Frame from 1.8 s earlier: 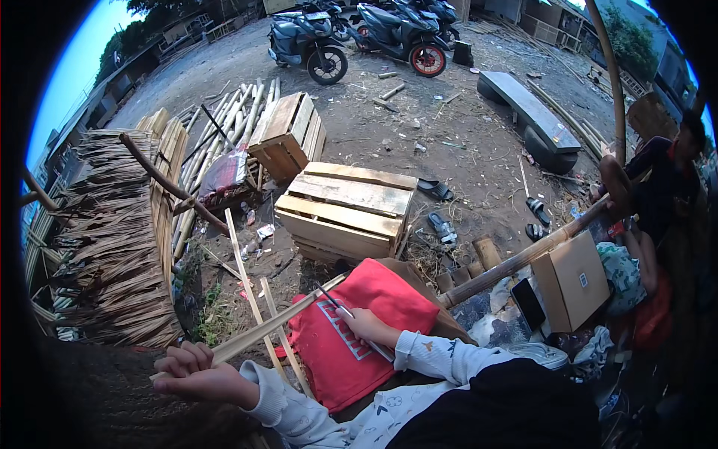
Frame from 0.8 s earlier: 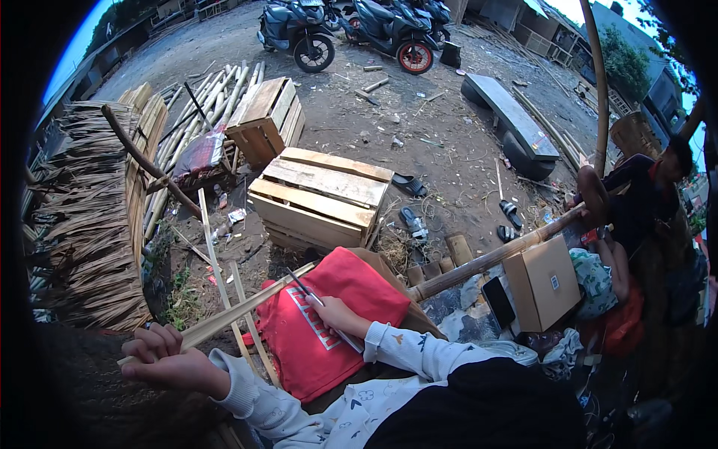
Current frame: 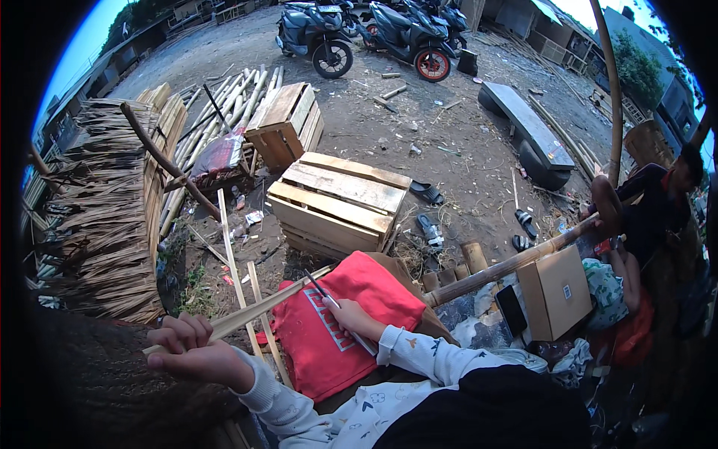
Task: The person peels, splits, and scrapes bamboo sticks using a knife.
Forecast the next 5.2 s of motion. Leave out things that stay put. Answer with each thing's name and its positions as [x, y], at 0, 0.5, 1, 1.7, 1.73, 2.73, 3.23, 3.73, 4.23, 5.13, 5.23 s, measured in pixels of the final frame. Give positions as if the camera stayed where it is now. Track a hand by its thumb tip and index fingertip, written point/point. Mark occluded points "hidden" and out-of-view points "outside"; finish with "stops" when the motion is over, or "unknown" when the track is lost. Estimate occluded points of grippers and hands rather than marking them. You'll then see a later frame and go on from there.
long bamboo strip: [256, 310] [255, 314] [246, 329] [253, 300] [254, 300] [245, 293] [260, 274] [265, 266] [266, 270] [268, 279] [262, 278]
metal-handled knife: [337, 305] [336, 303] [336, 301] [317, 278] [322, 278] [281, 248] [296, 221] [322, 224] [294, 261] [299, 281] [295, 282]
left hand: [142, 357]/[178, 346] [154, 375]/[186, 352] [178, 405]/[204, 371] [169, 300]/[202, 295] [167, 299]/[201, 294] [149, 301]/[179, 296] [175, 254]/[206, 256] [196, 235]/[224, 241] [214, 225]/[241, 237] [208, 253]/[235, 255] [199, 258]/[227, 260]
right hand: [326, 297]/[333, 317] [326, 297]/[334, 316] [330, 295]/[336, 316] [314, 283]/[329, 300] [319, 281]/[333, 300] [296, 252]/[288, 284] [317, 236]/[299, 264] [334, 232]/[316, 265] [308, 255]/[306, 282] [294, 269]/[302, 295] [296, 274]/[306, 299]

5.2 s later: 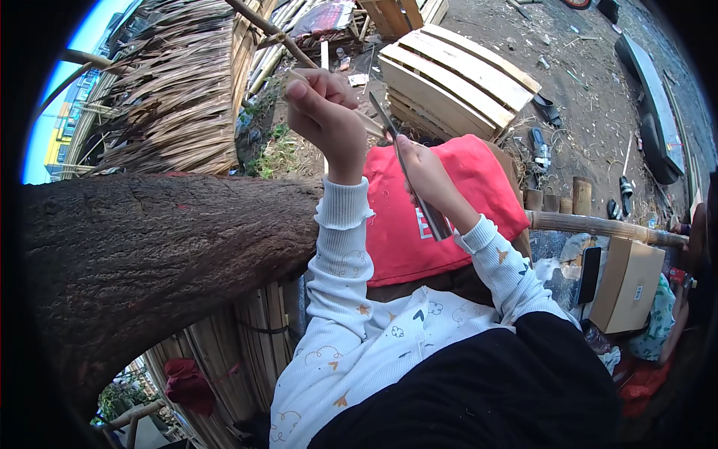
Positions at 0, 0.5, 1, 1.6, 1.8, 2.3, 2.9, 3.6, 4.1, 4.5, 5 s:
long bamboo strip: [368, 122] [358, 124] [355, 127] [337, 118] [348, 114] [347, 147] [347, 150] [345, 144] [346, 158] [343, 152] [336, 170]
metal-handled knife: [398, 146] [404, 149] [413, 158] [445, 151] [461, 141] [403, 174] [405, 162] [404, 162] [397, 158] [390, 165] [401, 158]
left hand: [284, 82]/[325, 95] [268, 96]/[309, 104] [250, 104]/[299, 112] [215, 109]/[257, 94] [227, 90]/[270, 91] [220, 156]/[266, 157] [230, 156]/[275, 161] [226, 141]/[272, 148] [216, 181]/[275, 172] [226, 159]/[280, 158] [260, 137]/[311, 150]
right hand: [402, 137]/[405, 169] [408, 136]/[416, 176] [409, 141]/[419, 177] [457, 145]/[438, 177] [471, 137]/[456, 169] [403, 164]/[412, 198] [407, 157]/[418, 191] [417, 161]/[419, 194] [408, 154]/[409, 194] [390, 164]/[403, 195] [405, 151]/[417, 188]

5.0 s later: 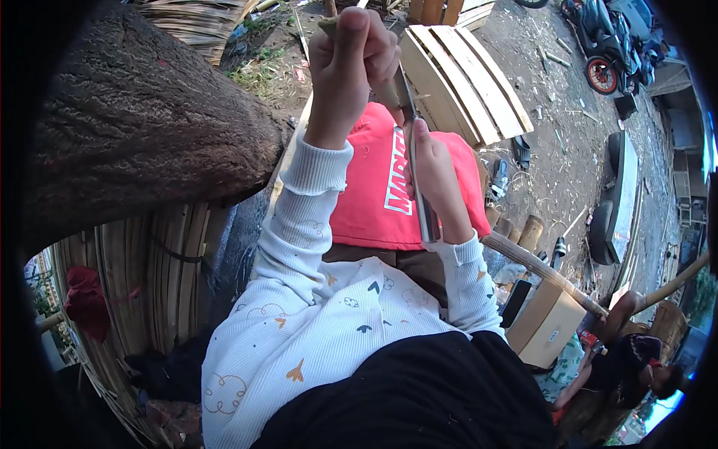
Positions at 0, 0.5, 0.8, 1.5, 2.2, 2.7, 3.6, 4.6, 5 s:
long bamboo strip: [385, 92] [383, 91] [383, 86] [399, 84] [381, 88] [385, 84] [382, 73] stops
metal-handled knife: [411, 121] [422, 159] [485, 96] [416, 125] [411, 141] [416, 136] [415, 150] stops
left hand: [339, 11]/[359, 61] outside/[350, 47] [317, 7]/[343, 50] [336, 1]/[355, 51] outside/[345, 49] outside/[339, 44] outside/[326, 37] outside/[321, 29] outside/[321, 32]
right hand: [419, 117]/[410, 156] [423, 146]/[420, 179] [503, 120]/[449, 135] [446, 129]/[419, 151] [411, 134]/[411, 156] [430, 128]/[413, 160] [419, 140]/[415, 171] [415, 144]/[409, 173] [420, 147]/[411, 175]

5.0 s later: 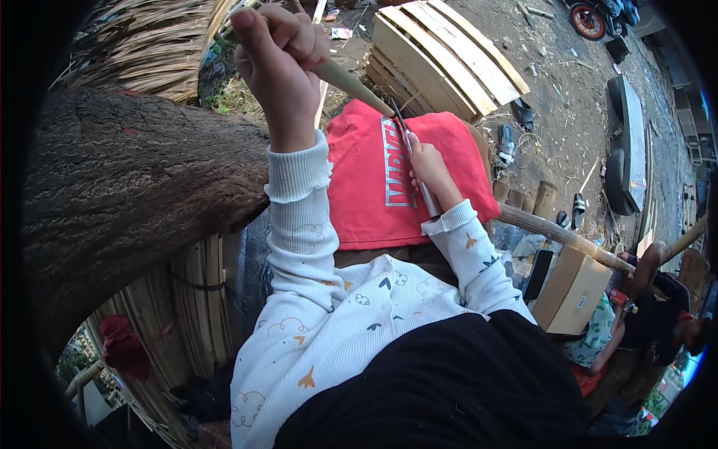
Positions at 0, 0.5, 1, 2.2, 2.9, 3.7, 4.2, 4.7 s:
long bamboo strip: [340, 77] [338, 76] [339, 78] [339, 71] [337, 70] [334, 71] [335, 68] [340, 50]
metal-handled knife: [408, 138] [411, 105] [406, 135] [409, 134] [415, 113] [420, 108] [407, 134] [413, 127]
left hand: [218, 20]/[267, 55] [215, 14]/[260, 50] [223, 18]/[269, 52] [222, 11]/[270, 48] [214, 10]/[265, 46] [214, 7]/[261, 44] [224, 3]/[268, 41] outside/[273, 8]
right hand: [414, 134]/[411, 163] [417, 111]/[412, 138] [411, 131]/[412, 162] [409, 133]/[410, 160] [409, 124]/[420, 141] [420, 112]/[419, 137] [406, 129]/[412, 155] [418, 114]/[411, 142]

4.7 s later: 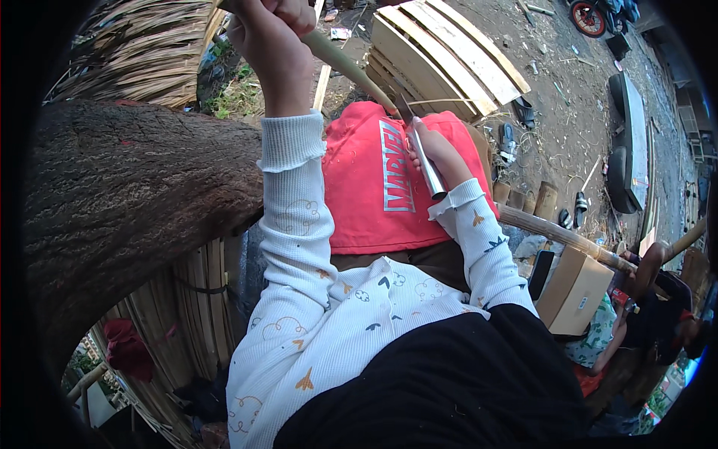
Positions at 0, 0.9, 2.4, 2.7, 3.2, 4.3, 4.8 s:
long bamboo strip: [333, 56] [352, 37] [355, 22] [344, 24] [312, 65] [252, 196] [256, 218]
metal-handled knife: [412, 129] [408, 121] [409, 118] [407, 72] [413, 116] [387, 167] [344, 185]
left hand: outside/[264, 16] outside outside outside [125, 33]/[197, 50] [96, 385]/[117, 373] [114, 389]/[133, 379]
right hand: [417, 115]/[410, 144] [408, 114]/[405, 142] [406, 100]/[408, 129] [407, 80]/[406, 97] [408, 105]/[412, 132] [388, 182]/[408, 179] [359, 197]/[378, 188]

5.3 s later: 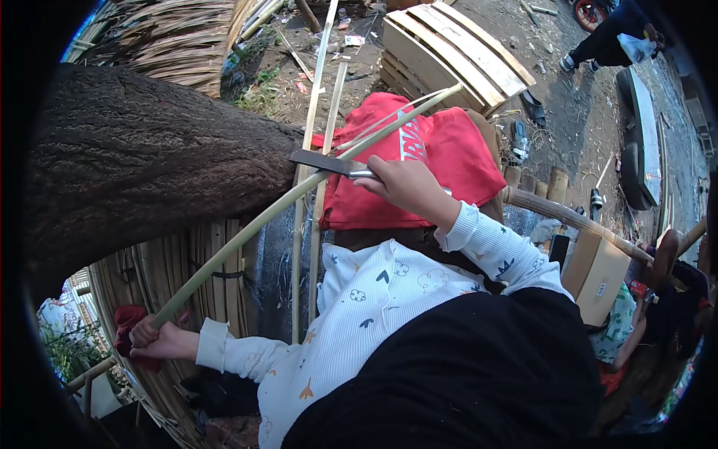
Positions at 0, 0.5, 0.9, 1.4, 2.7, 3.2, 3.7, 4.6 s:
long bamboo strip: [283, 203] [299, 207] [308, 212] [316, 213] [317, 222] [340, 209] [337, 194] [351, 190]
metal-handled knife: [353, 169] [404, 147] [408, 139] [430, 114] [445, 111] [458, 126] [472, 117] [457, 136]
left hand: [126, 356]/[146, 350] [141, 359]/[158, 354] [155, 372]/[166, 368] [174, 385]/[183, 381] [183, 366]/[186, 371] [378, 181]/[361, 159] [397, 156]/[387, 146] [404, 158]/[397, 148]
right hand: [373, 177]/[390, 168] [396, 162]/[417, 160] [403, 156]/[423, 153] [420, 130]/[439, 131] [445, 120]/[462, 119] [460, 127]/[465, 152] [479, 110]/[468, 132] [465, 138]/[485, 141]

